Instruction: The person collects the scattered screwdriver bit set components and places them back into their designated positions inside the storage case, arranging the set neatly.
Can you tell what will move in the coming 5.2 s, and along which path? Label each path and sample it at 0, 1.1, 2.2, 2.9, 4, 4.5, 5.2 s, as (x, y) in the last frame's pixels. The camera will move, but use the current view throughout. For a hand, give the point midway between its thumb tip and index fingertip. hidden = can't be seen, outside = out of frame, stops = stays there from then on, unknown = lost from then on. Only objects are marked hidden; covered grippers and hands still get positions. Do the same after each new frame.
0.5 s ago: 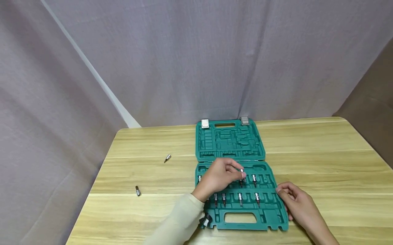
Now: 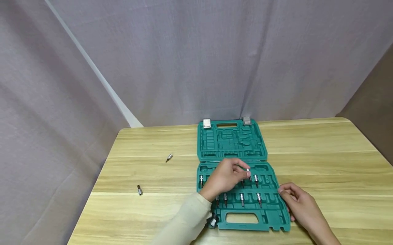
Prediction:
chrome socket bit with dark tip: (249, 175) (261, 183) (277, 199) stops
left hand: (256, 171) (268, 180) (282, 193) (283, 195) (279, 195) (280, 194) (277, 187)

